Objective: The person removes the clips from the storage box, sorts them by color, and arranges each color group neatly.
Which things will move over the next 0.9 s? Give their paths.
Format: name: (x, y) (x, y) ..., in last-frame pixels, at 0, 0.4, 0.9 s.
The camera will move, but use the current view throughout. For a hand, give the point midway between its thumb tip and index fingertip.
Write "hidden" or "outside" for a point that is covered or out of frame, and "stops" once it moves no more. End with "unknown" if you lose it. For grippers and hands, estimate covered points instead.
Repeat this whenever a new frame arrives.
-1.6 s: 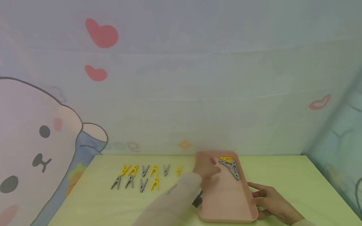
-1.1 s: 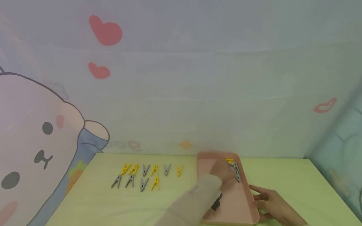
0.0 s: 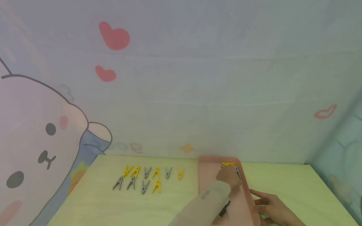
left hand: (232, 173) (225, 173) (214, 168)

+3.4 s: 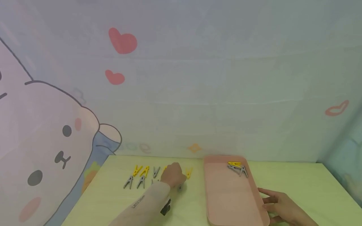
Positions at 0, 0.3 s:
left hand: (178, 173) (188, 168)

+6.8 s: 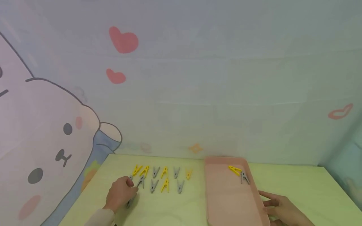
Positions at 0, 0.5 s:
left hand: (137, 184) (166, 170)

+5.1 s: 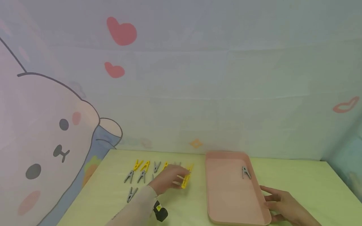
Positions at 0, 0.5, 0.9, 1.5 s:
yellow clip: (186, 181) (162, 186) (150, 193) (145, 200)
left hand: (187, 168) (165, 174) (155, 180) (149, 187)

